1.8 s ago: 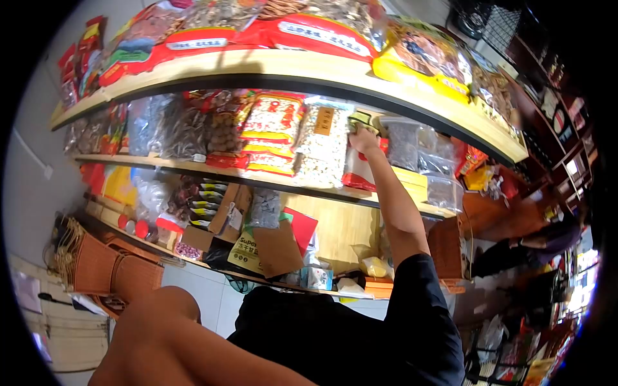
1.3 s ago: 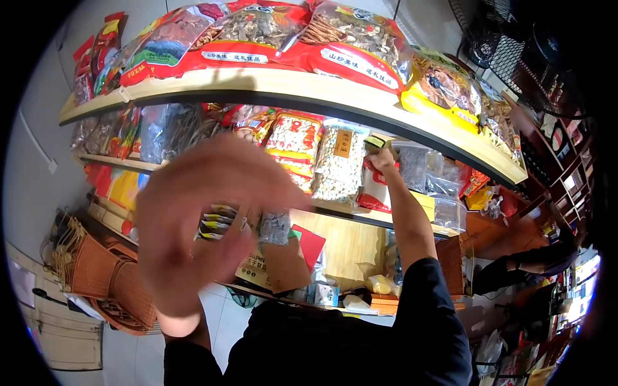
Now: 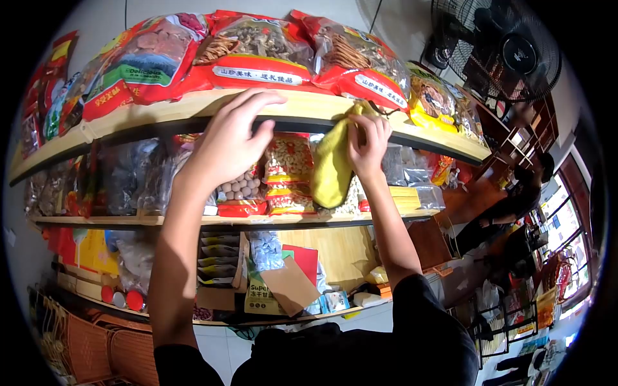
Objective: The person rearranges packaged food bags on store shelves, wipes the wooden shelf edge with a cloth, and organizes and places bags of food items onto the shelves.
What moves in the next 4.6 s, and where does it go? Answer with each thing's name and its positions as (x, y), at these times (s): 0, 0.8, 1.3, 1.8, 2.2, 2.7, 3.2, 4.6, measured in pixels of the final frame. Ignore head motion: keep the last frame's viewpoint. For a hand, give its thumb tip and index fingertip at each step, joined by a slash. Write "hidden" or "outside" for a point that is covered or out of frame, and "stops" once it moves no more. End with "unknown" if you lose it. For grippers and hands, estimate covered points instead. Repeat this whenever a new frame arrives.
yellow cleaning cloth: (334, 162) (322, 155) (325, 155) (339, 158) (386, 166) (442, 177) (491, 172) (485, 176)
left hand: (269, 122)/(280, 99) (300, 109)/(319, 94) (300, 107)/(319, 93) (301, 109)/(318, 92) (301, 108)/(318, 93) (306, 106)/(321, 92) (290, 108)/(297, 88) (281, 89)/(275, 84)
right hand: (352, 124)/(354, 117) (346, 114)/(355, 116) (355, 109)/(365, 111) (356, 118)/(364, 119) (409, 131)/(415, 135) (466, 150)/(468, 152) (496, 147)/(495, 145) (488, 142)/(486, 142)

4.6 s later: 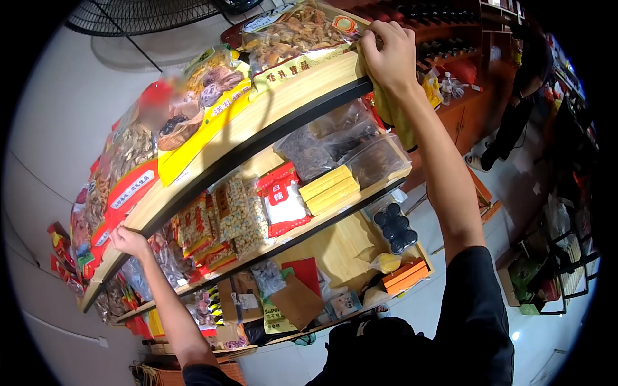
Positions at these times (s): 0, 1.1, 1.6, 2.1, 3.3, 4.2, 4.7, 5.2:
yellow cleaning cloth: (391, 104) (386, 110) (387, 123) (397, 134) (379, 234) stops
right hand: (368, 31)/(369, 32) (364, 31)/(370, 31) (367, 32)/(371, 37) (446, 41)/(441, 54) (365, 201)/(364, 205) (365, 198)/(371, 205) (369, 200)/(367, 203) (365, 201)/(363, 203)

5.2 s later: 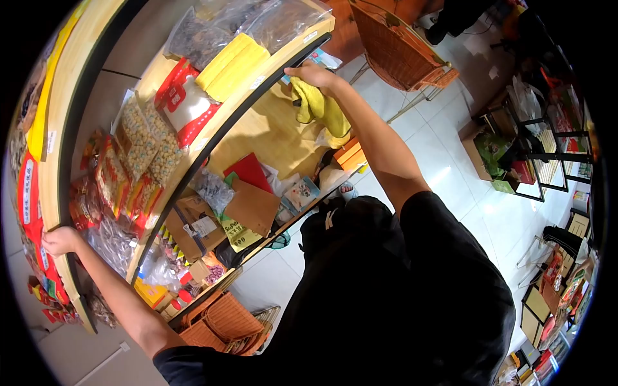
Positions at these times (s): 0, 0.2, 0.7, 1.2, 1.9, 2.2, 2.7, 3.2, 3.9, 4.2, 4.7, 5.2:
yellow cleaning cloth: (318, 104) (322, 102) (329, 93) (321, 117) (296, 161) (296, 161) (296, 161) (296, 161) (296, 161) (293, 160) (259, 128) hidden
left hand: (44, 234)/(44, 227) (44, 234)/(45, 227) (46, 233)/(46, 229) (49, 235)/(50, 232) (43, 241)/(43, 236) (43, 240)/(46, 240) (43, 240)/(42, 238) (151, 220)/(147, 222) (246, 157)/(239, 141) (262, 176)/(259, 163) (284, 214)/(283, 207) (244, 153)/(230, 134)
right hand: (282, 68)/(282, 71) (284, 64)/(285, 73) (284, 66)/(293, 70) (288, 76)/(285, 84) (330, 111)/(346, 82) (326, 115)/(347, 81) (329, 111)/(344, 85) (314, 126)/(311, 114) (285, 158)/(280, 153) (295, 185)/(290, 166) (260, 109)/(261, 104) (281, 97)/(278, 76)

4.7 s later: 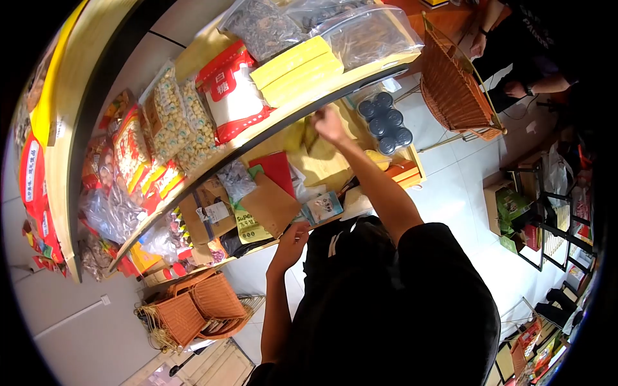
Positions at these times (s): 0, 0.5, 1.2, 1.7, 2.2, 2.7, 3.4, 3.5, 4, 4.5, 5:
flat yellow box: (293, 66) (293, 66) (302, 72) (309, 104) (331, 190) (333, 227) (325, 195) (324, 187) (329, 179) (324, 180) (330, 180)
left hand: (307, 233)/(307, 225) (288, 171)/(277, 146) (302, 125)/(267, 94) (298, 156)/(264, 126) (306, 195)/(293, 172) (316, 228)/(319, 225) (316, 207)/(310, 194) (316, 197)/(310, 185) (322, 186)/(317, 174) (314, 191)/(306, 177) (305, 217)/(297, 204)
right hand: (309, 116)/(311, 111) (342, 121)/(345, 97) (332, 97)/(343, 60) (343, 117)/(362, 88) (357, 178)/(367, 166) (349, 208)/(350, 195) (340, 196)/(335, 183) (339, 188)/(334, 175) (346, 181)/(341, 165) (340, 186)/(338, 172) (361, 162)/(362, 142)

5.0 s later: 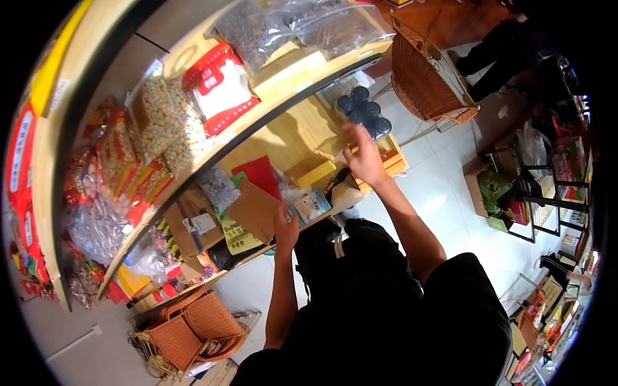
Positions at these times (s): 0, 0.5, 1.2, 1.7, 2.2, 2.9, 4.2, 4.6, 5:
flat yellow box: (290, 74) (286, 74) (288, 91) (318, 191) (313, 184) (311, 167) stops
left hand: (295, 214)/(285, 202) (282, 118)/(247, 98) (267, 122)/(242, 101) (308, 212)/(294, 200) (305, 201)/(292, 191) (302, 178)/(294, 170) (301, 182)/(296, 179) (302, 184)/(299, 182) (302, 196)/(296, 185)
right hand: (347, 146)/(346, 126) (319, 74)/(330, 48) (331, 111)/(334, 73) (334, 196)/(339, 167) (330, 191)/(329, 167) (325, 173)/(322, 154) (326, 171)/(324, 152) stops

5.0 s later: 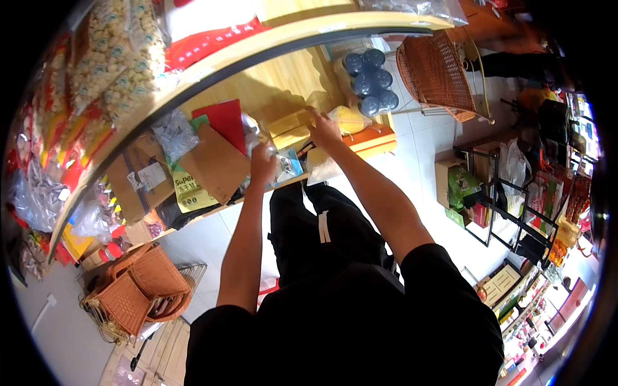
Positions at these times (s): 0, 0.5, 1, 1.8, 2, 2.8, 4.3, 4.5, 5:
red and white sugar bag: (210, 21) (210, 21) (210, 21) outside outside outside (168, 13) stops
left hand: (274, 155)/(268, 141) (266, 215)/(266, 207) (148, 285)/(124, 266) unknown
right hand: (308, 126)/(308, 107) (318, 143)/(319, 120) (270, 99)/(267, 73) (242, 39)/(252, 2) (244, 36)/(251, 3) (238, 37)/(257, 7) (183, 62)/outside (120, 90)/(130, 13) (117, 85)/(130, 45)

